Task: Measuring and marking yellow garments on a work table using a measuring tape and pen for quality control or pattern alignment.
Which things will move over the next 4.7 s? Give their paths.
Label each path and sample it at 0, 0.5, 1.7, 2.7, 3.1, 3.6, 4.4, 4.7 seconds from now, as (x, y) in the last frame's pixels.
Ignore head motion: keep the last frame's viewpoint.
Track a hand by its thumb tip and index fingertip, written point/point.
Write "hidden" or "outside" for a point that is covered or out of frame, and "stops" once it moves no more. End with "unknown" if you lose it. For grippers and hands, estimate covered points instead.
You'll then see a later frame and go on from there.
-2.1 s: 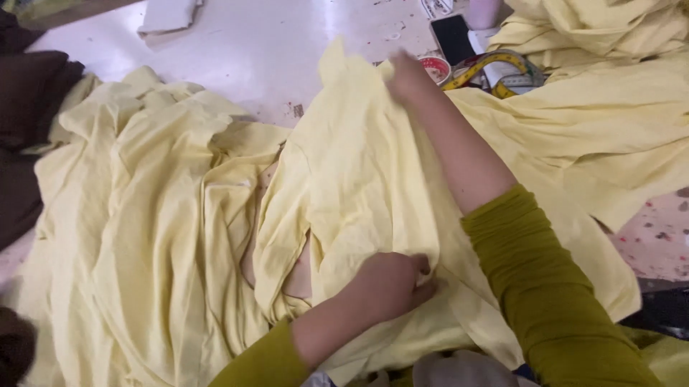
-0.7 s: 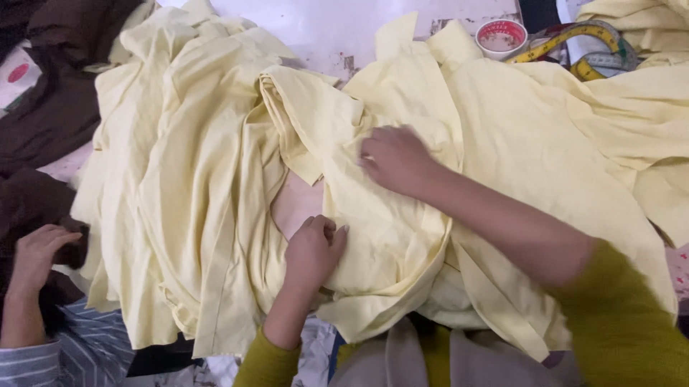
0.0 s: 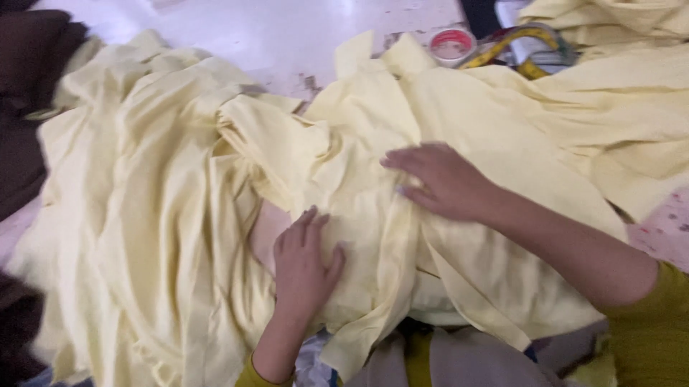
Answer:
pale yellow collared shirt: (415, 188) (432, 198) (412, 197) (425, 191) (424, 190) (422, 182) (425, 192) (426, 191)
left hand: (339, 249)/(327, 219) (379, 268)/(372, 218) (409, 265)/(410, 250) (406, 96)/(410, 88) (407, 87)/(409, 81) (407, 88)/(411, 81) (407, 97)/(411, 100) (406, 112)/(410, 96)
right hand: (393, 194)/(386, 168) (472, 271)/(480, 217) (386, 69)/(389, 68) (431, 90)/(429, 85) (420, 92)/(420, 89) (422, 90)/(420, 87) (423, 146)/(422, 107) (436, 314)/(408, 253)

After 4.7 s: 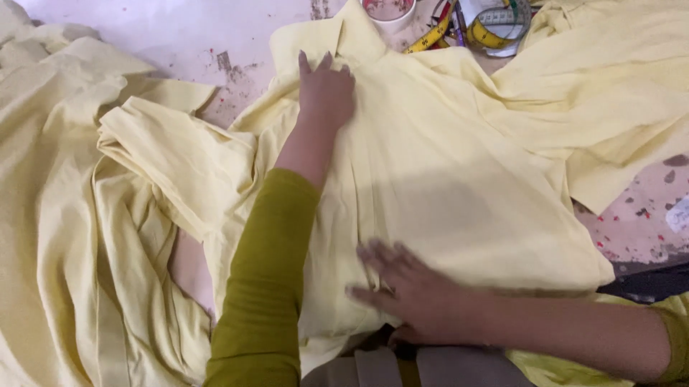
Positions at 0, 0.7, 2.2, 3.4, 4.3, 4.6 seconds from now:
left hand: (343, 93)/(348, 72) (348, 91)/(346, 69) (363, 155)/(353, 79) (363, 157)/(349, 126) (367, 223)/(365, 154) (369, 222)/(366, 154)
right hand: (388, 338)/(352, 277) (383, 322)/(400, 324) (392, 278)/(370, 269) (388, 298)/(374, 273) (574, 158)/(569, 154) (593, 169)/(586, 169)

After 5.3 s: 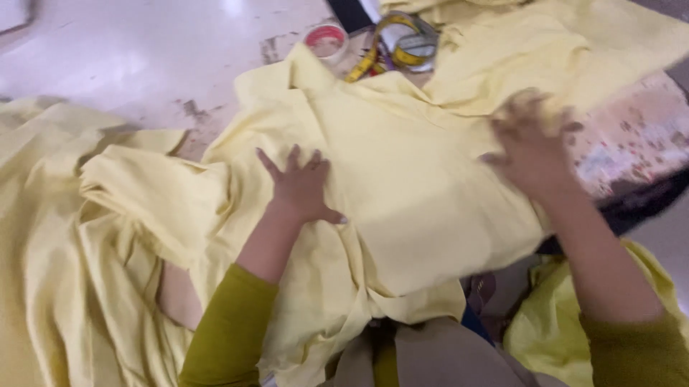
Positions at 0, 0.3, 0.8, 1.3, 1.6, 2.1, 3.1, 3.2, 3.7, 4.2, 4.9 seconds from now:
multicolored measuring tape: (398, 45) (398, 45) (398, 45) (398, 45) (398, 45) (398, 45) (398, 45) (398, 45) (398, 45) (398, 45) (353, 73)
left hand: (341, 224)/(326, 165) (342, 223)/(327, 166) (196, 256)/(194, 284) (198, 252)/(171, 250) (180, 258)/(169, 242) (180, 258)/(145, 242) (392, 324)/(371, 318) (354, 299)/(340, 304) (246, 283)/(209, 247) (334, 240)/(317, 200) (367, 236)/(351, 193)
right hand: (482, 161)/(490, 126) (363, 202)/(355, 198) (333, 211)/(339, 206) (332, 211)/(341, 205) (332, 210)/(342, 204) (331, 210)/(343, 202) (337, 208)/(352, 212) (335, 209)/(348, 206) (332, 207)/(344, 199) (334, 197)/(342, 197) unknown

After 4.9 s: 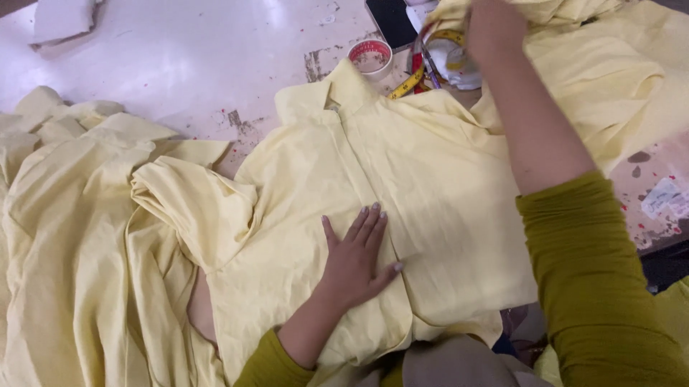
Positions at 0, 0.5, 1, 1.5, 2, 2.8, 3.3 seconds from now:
pale yellow collared shirt: (377, 210) (377, 210) (377, 210) (377, 210) (377, 210) (383, 218) (391, 219)
multicolored measuring tape: (397, 98) (323, 154) (388, 259) (378, 283) (385, 293) (378, 286) (368, 299)
left hand: (400, 262)/(384, 214) (356, 235)/(248, 195) (310, 313)/(310, 291) (262, 333)/(273, 310) (281, 310)/(281, 285) (201, 305)/(202, 294) (216, 279)/(205, 283)

